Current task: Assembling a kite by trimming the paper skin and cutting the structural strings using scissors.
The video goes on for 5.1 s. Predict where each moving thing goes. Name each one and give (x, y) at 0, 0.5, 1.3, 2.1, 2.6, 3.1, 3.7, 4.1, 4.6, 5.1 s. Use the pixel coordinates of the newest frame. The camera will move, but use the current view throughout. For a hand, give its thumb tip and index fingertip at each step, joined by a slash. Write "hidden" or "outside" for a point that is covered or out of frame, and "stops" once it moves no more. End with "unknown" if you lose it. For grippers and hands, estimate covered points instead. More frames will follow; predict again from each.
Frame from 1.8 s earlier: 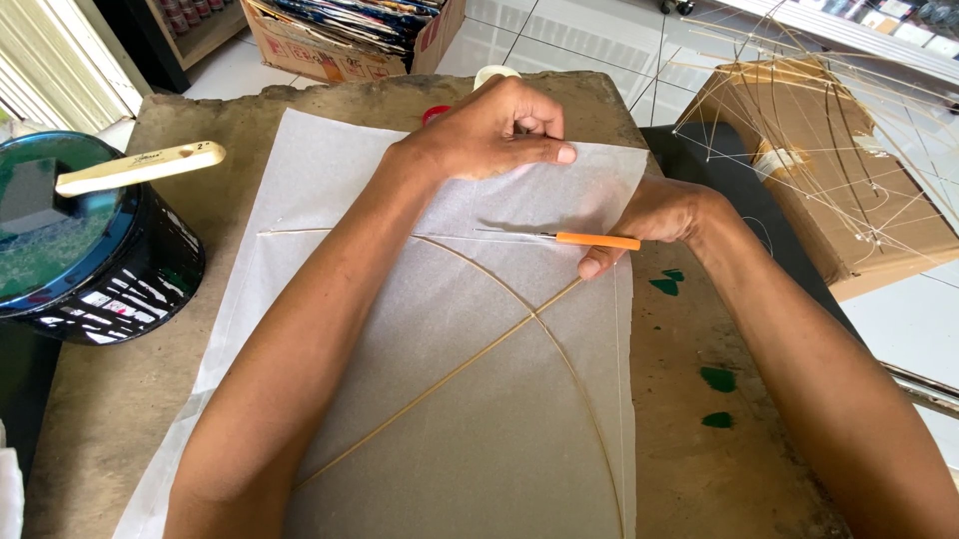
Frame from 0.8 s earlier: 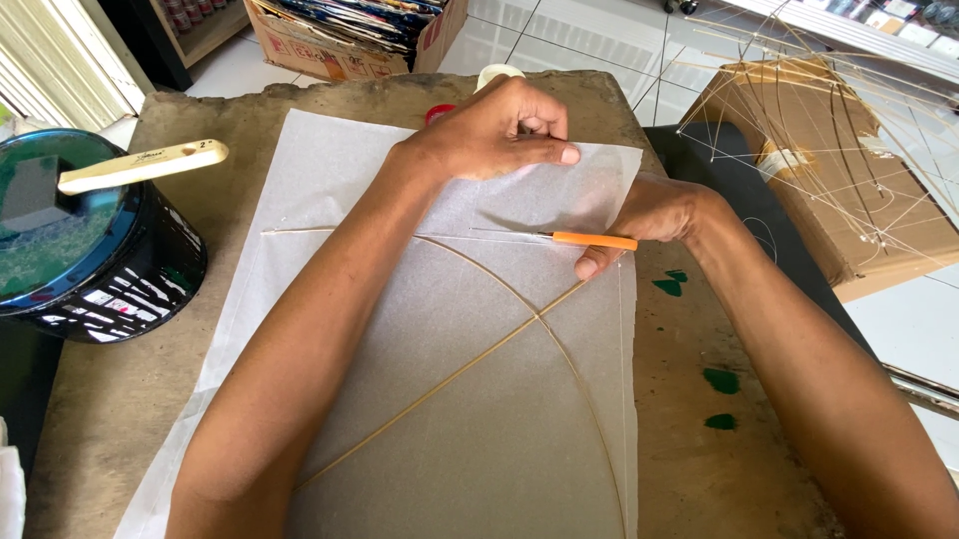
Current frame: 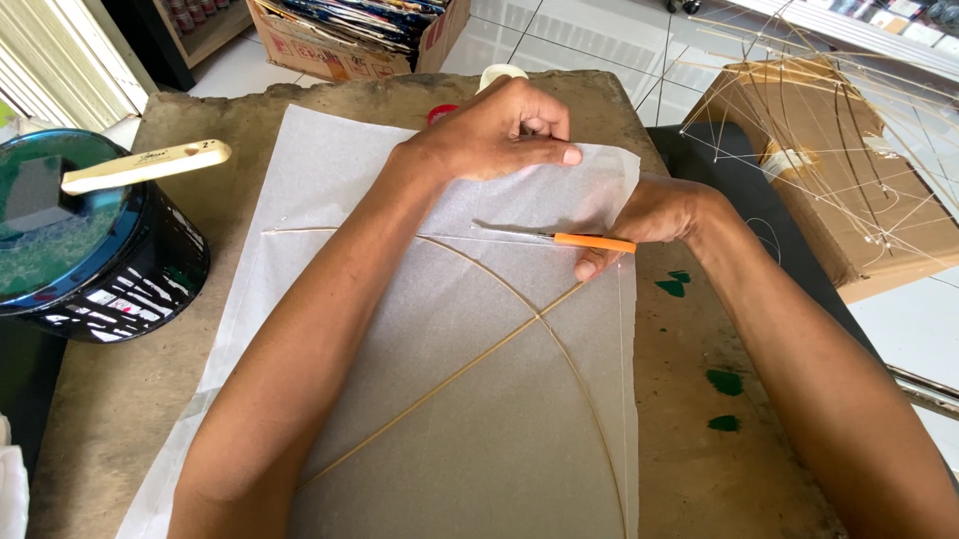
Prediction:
orange-handled scissors: (568, 238) (568, 238) (564, 241) (555, 238) (547, 238) (540, 237) (535, 236) (529, 237) (522, 237) (510, 238)
right hand: (579, 278)/(567, 249) (578, 278)/(563, 250) (576, 280)/(547, 243) (566, 278)/(549, 246) (556, 276)/(530, 242) (548, 274)/(521, 245) (540, 275)/(551, 258) (534, 276)/(546, 260) (529, 273)/(531, 256) (514, 277)/(534, 263)

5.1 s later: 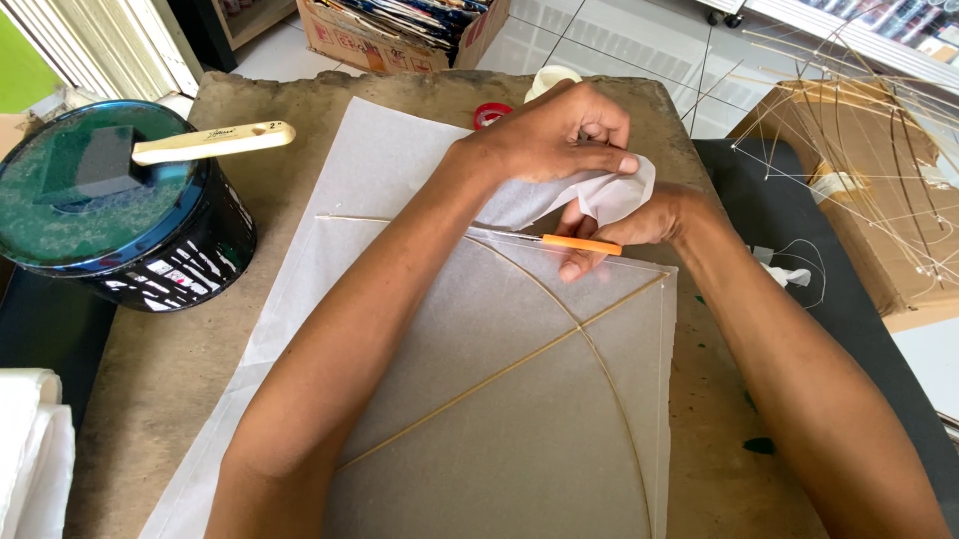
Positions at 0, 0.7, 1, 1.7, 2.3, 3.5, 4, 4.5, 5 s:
orange-handled scissors: (554, 240) (569, 250) (586, 256) (574, 249) (561, 246) (557, 244) (553, 242) stops
white paper kite with bamboo frame: (477, 362) (481, 376) (497, 386) stops
left hand: (639, 168)/(604, 170) (629, 145)/(574, 152) (568, 167)/(520, 156) (539, 165)/(509, 169) (537, 165)/(504, 168) (537, 163)/(503, 166) (536, 168)/(526, 170) stops
right hand: (556, 280)/(577, 267) (575, 291)/(575, 275) (595, 298)/(602, 284) (584, 291)/(601, 264) (573, 284)/(576, 257) (568, 284)/(574, 256) (565, 280)/(561, 262) stops

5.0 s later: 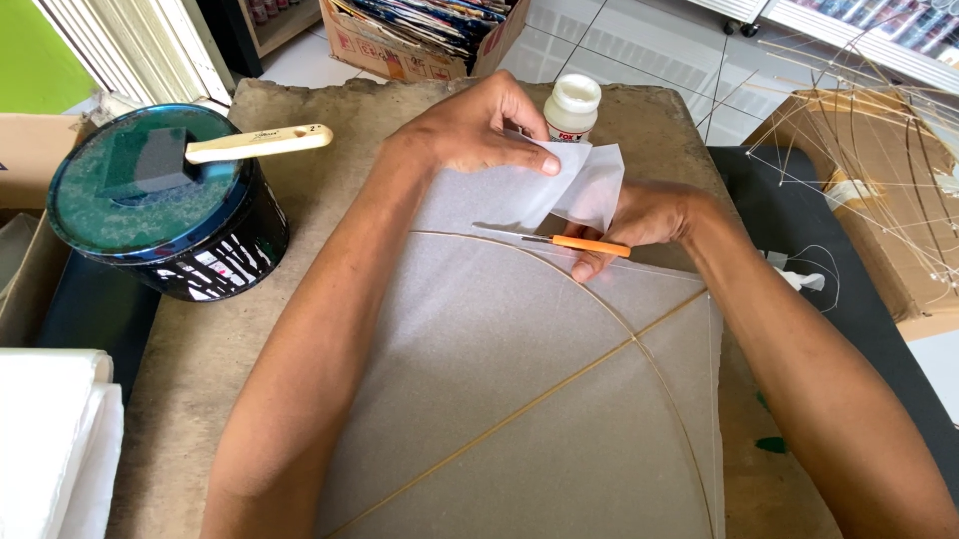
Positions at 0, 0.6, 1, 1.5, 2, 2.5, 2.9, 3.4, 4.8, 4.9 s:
right hand: (577, 279)/(571, 259) (571, 278)/(568, 257) (563, 284)/(550, 263) (563, 279)/(571, 268) (583, 284)/(576, 274) (584, 289)/(592, 276) (581, 287)/(594, 277) (581, 284)/(592, 278) (569, 284)/(591, 272) (570, 286)/(583, 273)

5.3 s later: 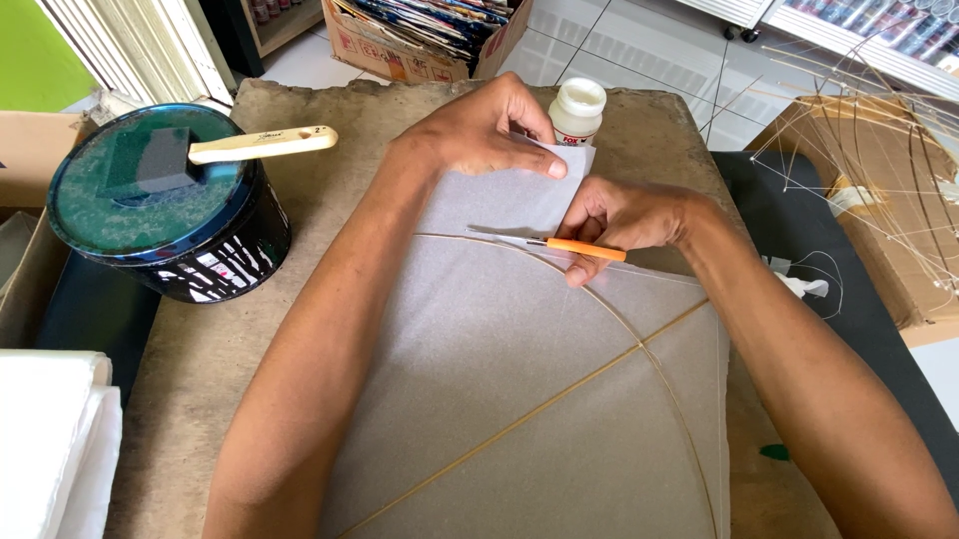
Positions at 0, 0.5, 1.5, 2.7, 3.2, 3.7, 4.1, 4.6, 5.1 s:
orange-handled scissors: (559, 244) (556, 242) (548, 243) (535, 240) (521, 243) (526, 251) (553, 262) (555, 261) (547, 252)
white paper kite with bamboo frame: (520, 382) (520, 382) (519, 382) (518, 387) (517, 389) (517, 402) (547, 413) stops
left hand: (564, 174)/(546, 178) (565, 173)/(547, 177) (561, 174)/(533, 179) (565, 177)/(551, 180) (562, 175)/(547, 176) (576, 135)/(495, 138) (528, 180)/(514, 176) (451, 216)/(448, 137) (456, 276)/(483, 202)
right hand: (569, 286)/(577, 275) (566, 286)/(582, 268) (557, 285)/(577, 264) (546, 281)/(544, 263) (531, 282)/(541, 264) (535, 292)/(511, 250) (576, 308)/(540, 257) (573, 301)/(541, 258) (563, 295)/(543, 259)

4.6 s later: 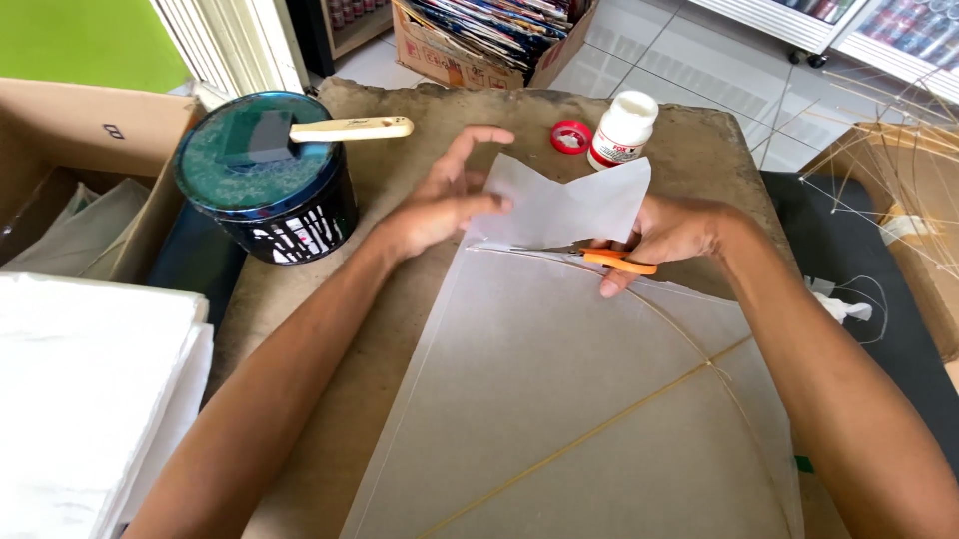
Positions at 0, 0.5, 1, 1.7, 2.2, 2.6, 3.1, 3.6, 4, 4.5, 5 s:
orange-handled scissors: (595, 258) (588, 250) (592, 247) (588, 247) (579, 247) (577, 248) (576, 248) (574, 249) (568, 248) (564, 246) (559, 246)
left hand: (505, 205)/(508, 135) (504, 258)/(535, 194) (506, 237)/(538, 189) (498, 239)/(531, 183) (492, 239)/(529, 181) (494, 241)/(529, 182) (494, 245)/(528, 184) stops
right hand: (609, 296)/(582, 254) (600, 290)/(584, 256) (604, 289)/(587, 257) (599, 285)/(584, 256) (588, 287)/(577, 259) (586, 286)/(580, 257) (587, 290)/(582, 262) (583, 292)/(575, 262) (578, 289)/(571, 263) (572, 284)/(563, 259) (568, 285)/(563, 264)

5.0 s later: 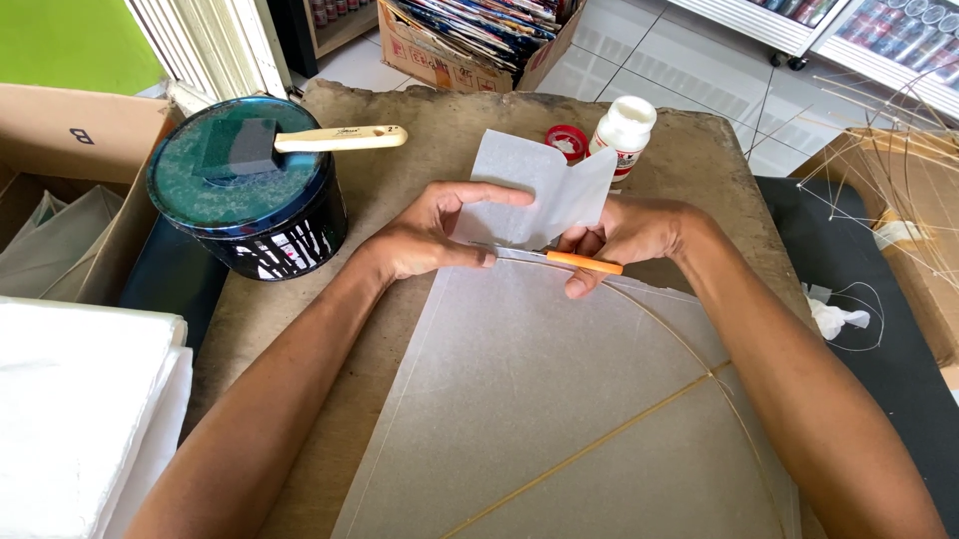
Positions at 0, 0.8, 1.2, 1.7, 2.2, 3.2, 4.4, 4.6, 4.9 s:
orange-handled scissors: (559, 256) (559, 257) (563, 256) (583, 254) (566, 253) (555, 252) (545, 250) stops
left hand: (494, 263)/(531, 196) (492, 264)/(531, 199) (477, 252)/(528, 196) (491, 255)/(524, 187) stops
right hand: (569, 297)/(563, 274) (565, 302)/(562, 282) (569, 301)/(565, 281) (589, 296)/(583, 278) (574, 292)/(556, 271) (562, 293)/(547, 271) (549, 289)/(545, 272) (550, 290)/(545, 275) (552, 289)/(540, 269)

